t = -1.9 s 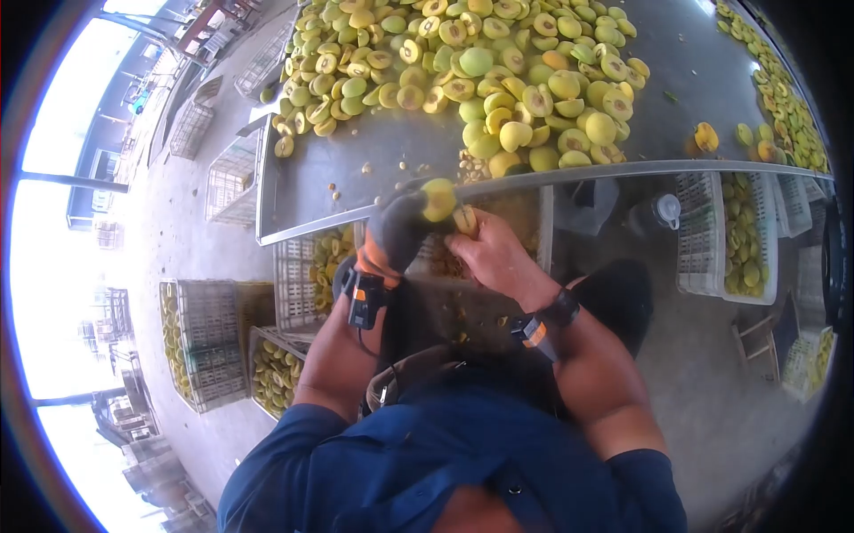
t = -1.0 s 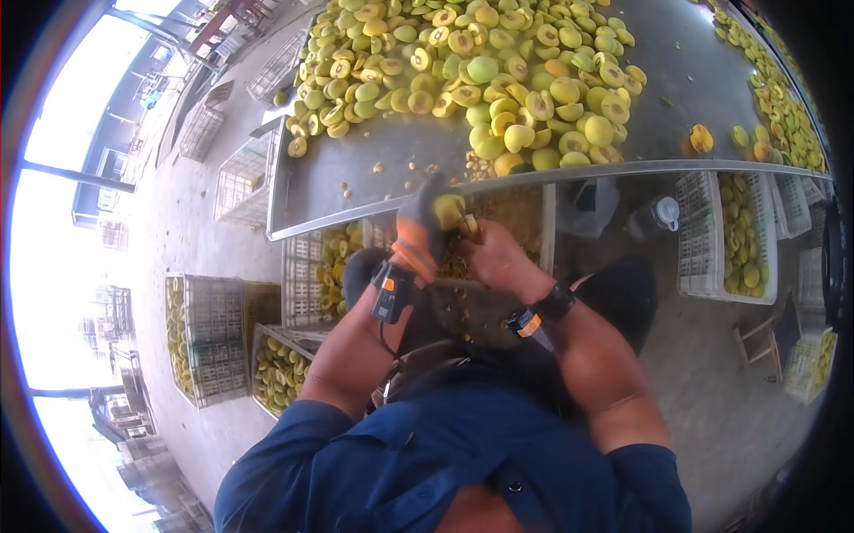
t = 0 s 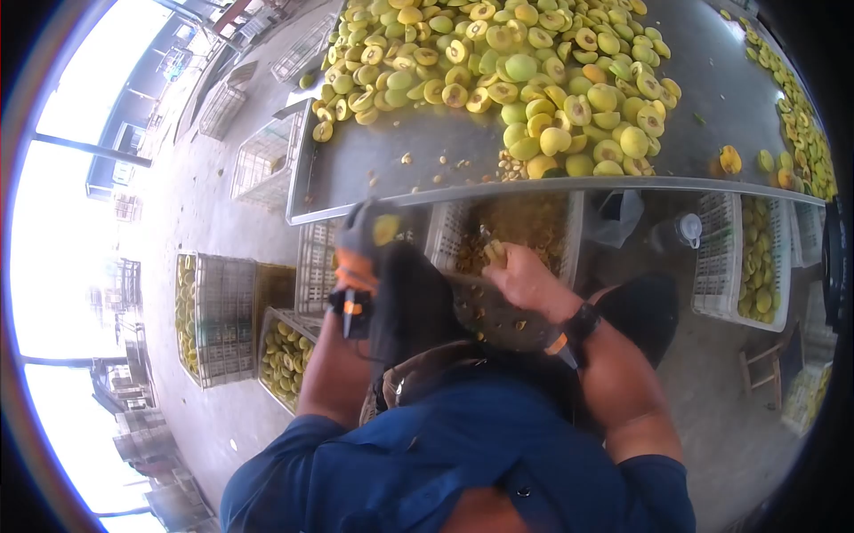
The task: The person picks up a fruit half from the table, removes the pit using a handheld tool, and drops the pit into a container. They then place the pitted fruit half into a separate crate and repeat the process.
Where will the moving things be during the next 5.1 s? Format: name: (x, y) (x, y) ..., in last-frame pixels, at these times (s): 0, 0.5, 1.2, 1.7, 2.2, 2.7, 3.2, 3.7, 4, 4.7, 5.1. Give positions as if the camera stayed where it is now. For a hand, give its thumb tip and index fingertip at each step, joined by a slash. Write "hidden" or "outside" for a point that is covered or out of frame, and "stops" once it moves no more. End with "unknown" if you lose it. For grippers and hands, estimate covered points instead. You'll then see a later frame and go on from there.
pitting tool with wooden handle: (492, 248) (497, 238) (552, 193) (667, 184) (771, 178) (762, 174) (605, 170) (510, 182) (497, 196) (478, 230) (487, 241)
yellow-green fruit half: (435, 91) (435, 91) (496, 138) (639, 188) (754, 174) (739, 172) stops
yellow-green fruit half: hidden hidden hidden hidden (528, 146) (520, 138) (552, 188) (467, 182) (475, 178) (482, 207) (456, 194)
left hand: (388, 221)/(387, 202) (442, 102)/(435, 78) (484, 132)/(497, 146) (597, 174)/(607, 179) (538, 156)/(526, 129) (535, 153)/(520, 131) (542, 216)/(551, 177) (465, 192)/(465, 160) (475, 183)/(476, 163) (476, 192)/(482, 183) (456, 180)/(460, 163)
right hand: (486, 267)/(492, 265) (494, 254)/(504, 249) (531, 203)/(538, 187) (642, 187)/(645, 181) (755, 169)/(765, 178) (752, 173)/(758, 179) (591, 176)/(591, 192) (494, 200)/(497, 188) (493, 212)/(499, 198) (464, 250)/(473, 259) (476, 263)/(493, 274)

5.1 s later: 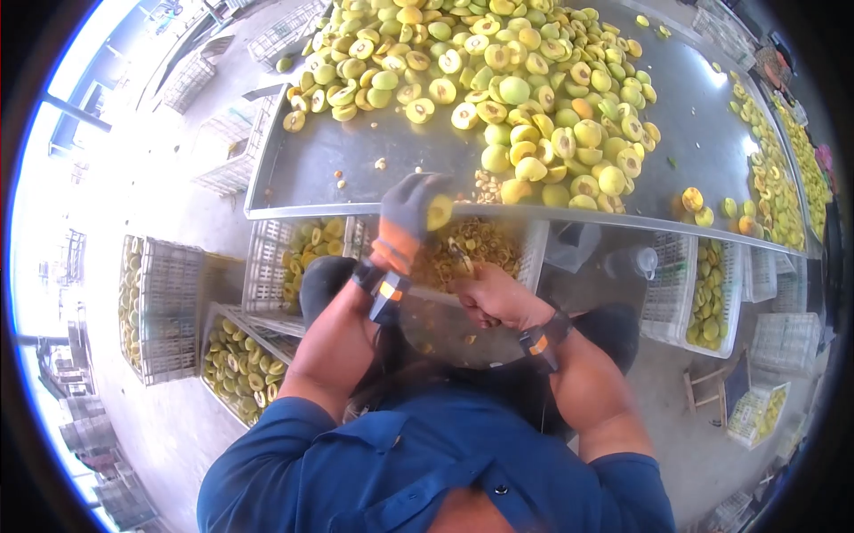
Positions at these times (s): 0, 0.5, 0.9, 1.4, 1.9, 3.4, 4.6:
pitting tool with wooden handle: (464, 264) (474, 257) (478, 241) (497, 218) (473, 241) (461, 242) (451, 254)
yellow-green fruit half: (464, 116) (464, 116) (464, 114) (480, 188) (466, 219) hidden hidden
yellow-green fruit half: (419, 111) (419, 111) (419, 111) (419, 111) (419, 111) (419, 110) (436, 233)
left hand: (441, 198)/(447, 181) (360, 163)/(353, 152) (471, 121)/(464, 108) (480, 193)/(476, 176) (460, 212)/(465, 189) (423, 111)/(405, 103) (419, 226)/(417, 206)
right hand: (451, 285)/(468, 297) (462, 276)/(464, 277) (468, 259)/(470, 258) (487, 236)/(492, 220) (463, 259)/(463, 266) (452, 258)/(454, 260) (436, 270)/(438, 270)

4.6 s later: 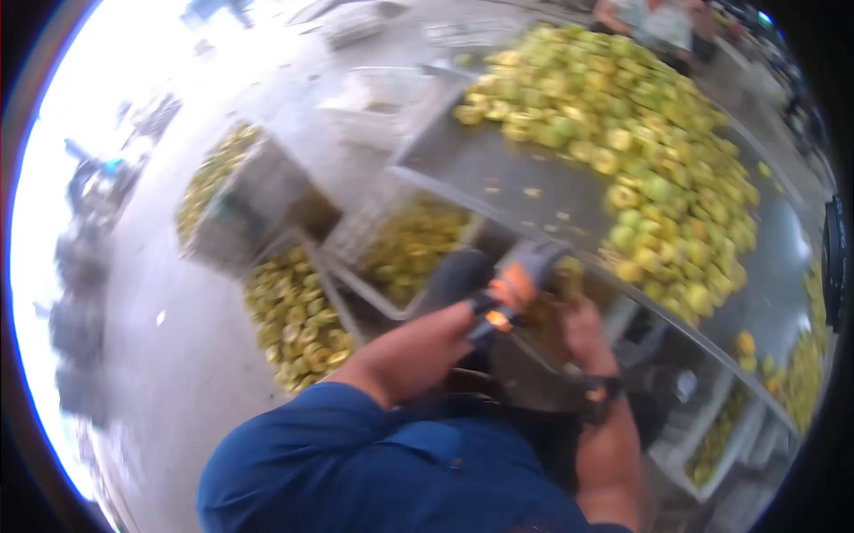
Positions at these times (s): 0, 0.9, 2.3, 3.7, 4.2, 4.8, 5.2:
pitting tool with wooden handle: (574, 296) (574, 297) (577, 304) (612, 284) (595, 291) (592, 304) (582, 306)
yellow-green fruit half: hidden hidden hidden (612, 222) (590, 271) (579, 265) hidden
left hand: (555, 261)/(565, 244) (570, 262)/(577, 246) (583, 269)/(591, 258) (617, 220)/(621, 212) (586, 255)/(595, 242) (577, 250)/(588, 244) (493, 188)/(488, 178)
right hand: (557, 303)/(555, 304) (561, 315)/(555, 317) (561, 317)/(565, 329) (601, 291)/(599, 289) (582, 294)/(577, 296) (575, 318)/(573, 326) (575, 317)/(575, 319)

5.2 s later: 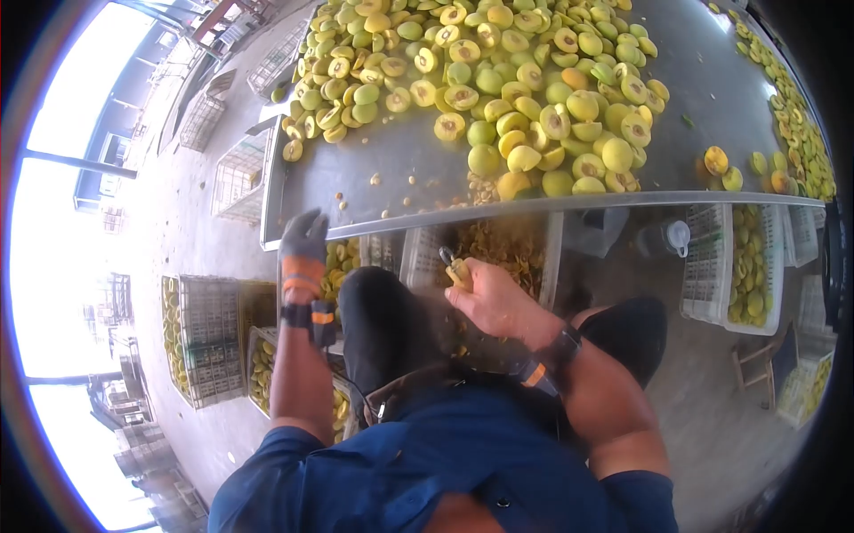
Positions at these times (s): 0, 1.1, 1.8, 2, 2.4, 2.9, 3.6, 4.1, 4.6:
pitting tool with wooden handle: (456, 270) (480, 242) (469, 257) (462, 268) (453, 281) (455, 274) (463, 286) (466, 245) (481, 227)
yellow-green fruit half: (450, 127) (467, 209) (463, 225) (463, 236) (453, 251) (462, 244) (355, 249) hidden hidden
left hand: (321, 217)/(315, 209) (460, 214)/(447, 200) (448, 215)/(446, 184) (452, 224)/(450, 196) (442, 232)/(448, 211) (455, 238)/(449, 212) (343, 225)/(346, 221) (452, 96)/(436, 78) (461, 116)/(447, 107)
right hand: (450, 290)/(461, 285) (463, 258)/(461, 259) (455, 279)/(460, 298) (452, 293)/(458, 301) (446, 309)/(451, 318) (447, 298)/(450, 309) (455, 307)/(463, 309) (456, 260)/(468, 257) (470, 241)/(480, 232)

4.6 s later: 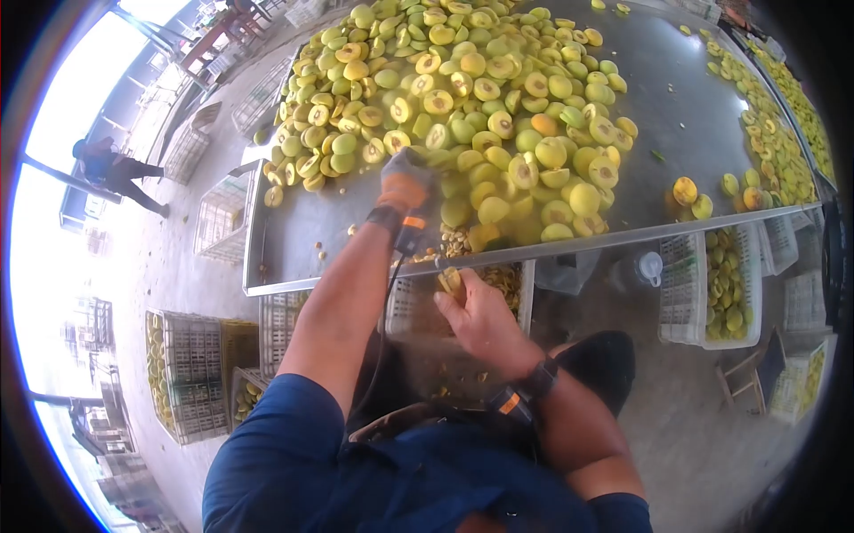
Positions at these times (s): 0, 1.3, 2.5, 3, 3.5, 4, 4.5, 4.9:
pitting tool with wooden handle: (451, 281) (455, 287) (441, 300) (445, 302) (428, 347) (441, 322) (474, 281) (456, 296)
yellow-green fruit half: (438, 163) (443, 250) (433, 275) (438, 274) (438, 317) hidden hidden hidden
yellow-green fruit half: (455, 212) (455, 212) (455, 212) (455, 212) (455, 212) (455, 212) (458, 206) (427, 259)
left hand: (434, 168)/(421, 159) (440, 259)/(432, 237) (421, 256)/(418, 242) (430, 268)/(432, 247) (440, 306)/(450, 292) (295, 275)/(285, 271) (465, 216)/(454, 194) (429, 265)/(428, 237)
right hand: (441, 296)/(450, 286) (448, 305)/(457, 291) (430, 315)/(430, 305) (435, 321)/(435, 310) (416, 366)/(436, 377) (428, 339)/(439, 350) (457, 290)/(455, 295) (441, 311)/(438, 316)

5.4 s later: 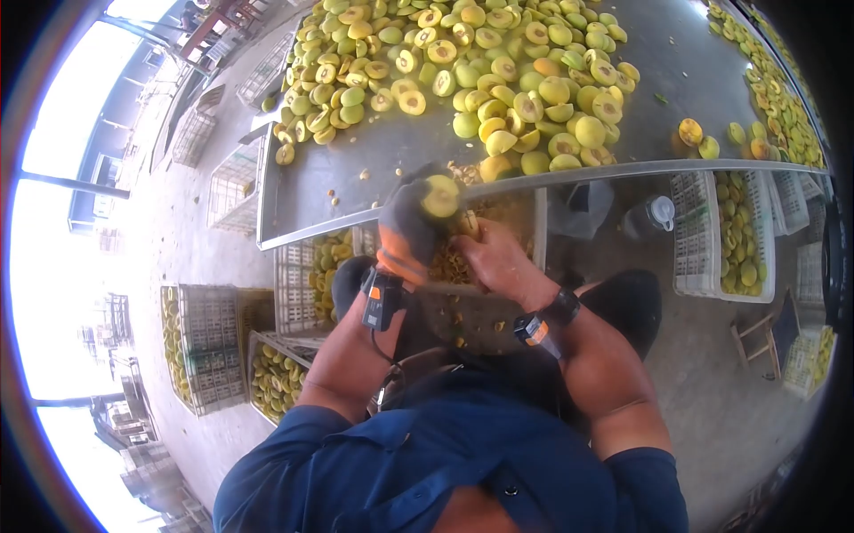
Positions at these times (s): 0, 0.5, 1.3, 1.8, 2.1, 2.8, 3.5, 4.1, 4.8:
pitting tool with wooden handle: (467, 223) (463, 222) (459, 228) (444, 255) (457, 260) (460, 223) (460, 239) (454, 236) (450, 243)
yellow-green fruit half: (440, 196) (446, 197) (454, 202) (414, 205) hidden hidden hidden hidden hidden
yellow-green fruit half: (466, 124) (466, 124) (466, 124) (466, 124) (466, 124) (456, 118) (432, 209) (434, 221) (443, 221)
small fruit pit: hidden hidden hidden (439, 235) (453, 245) (458, 207) hidden hidden hidden
left hand: (445, 198)/(442, 173) (451, 202)/(452, 184) (447, 192)/(443, 168) (417, 190)/(419, 182) (310, 237)/(305, 232) (454, 127)/(449, 110) (420, 212)/(432, 200) (424, 213)/(429, 203) (431, 202)/(434, 189)
right hand: (457, 237)/(456, 242) (452, 242)/(449, 249) (448, 243)/(446, 246) (436, 278)/(450, 287) (446, 278)/(460, 289) (446, 238)/(459, 253) (446, 258)/(452, 260) (443, 249)/(447, 245) (439, 264)/(437, 262)

